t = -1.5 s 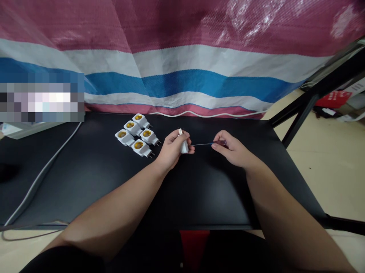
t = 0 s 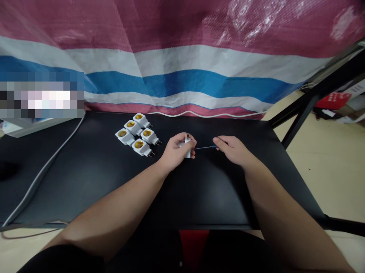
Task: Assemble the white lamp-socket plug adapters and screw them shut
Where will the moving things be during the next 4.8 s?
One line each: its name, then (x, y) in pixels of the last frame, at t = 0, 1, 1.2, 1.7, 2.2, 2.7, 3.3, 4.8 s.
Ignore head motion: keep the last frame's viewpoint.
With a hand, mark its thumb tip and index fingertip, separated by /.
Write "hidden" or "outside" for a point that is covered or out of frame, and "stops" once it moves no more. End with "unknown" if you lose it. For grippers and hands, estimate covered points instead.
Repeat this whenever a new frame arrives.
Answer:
white lamp-socket plug adapter: (186, 148) (185, 145) (185, 144) (185, 145) (184, 143) (182, 142) (183, 142) (181, 140)
left hand: (199, 140)/(193, 142) (195, 136)/(191, 139) (194, 136)/(190, 139) (195, 137)/(191, 139) (193, 135)/(190, 137) (184, 127)/(187, 135) (186, 126)/(190, 134) (193, 130)/(185, 135)
right hand: (212, 138)/(219, 150) (209, 147)/(215, 145) (209, 146)/(216, 147) (209, 143)/(214, 144) (210, 143)/(212, 144) (214, 140)/(215, 138) (209, 145)/(210, 142) (208, 146)/(212, 147)

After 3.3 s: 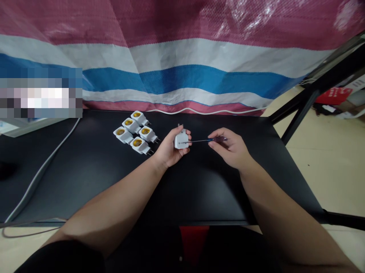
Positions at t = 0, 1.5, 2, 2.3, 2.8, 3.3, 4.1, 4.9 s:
small screwdriver: (206, 140) (207, 142) (206, 142) (206, 143) (206, 144) (206, 143) (207, 145) (207, 150)
left hand: (184, 124)/(188, 132) (191, 128)/(184, 133) (191, 129)/(184, 133) (190, 128)/(184, 133) (191, 130)/(184, 134) (192, 129)/(184, 134) (192, 130)/(185, 134) (194, 133)/(188, 136)
right hand: (208, 143)/(208, 139) (207, 143)/(211, 144) (207, 140)/(212, 147) (205, 145)/(211, 145) (206, 147)/(211, 145) (206, 146)/(211, 145) (206, 142)/(212, 150) (205, 146)/(214, 158)

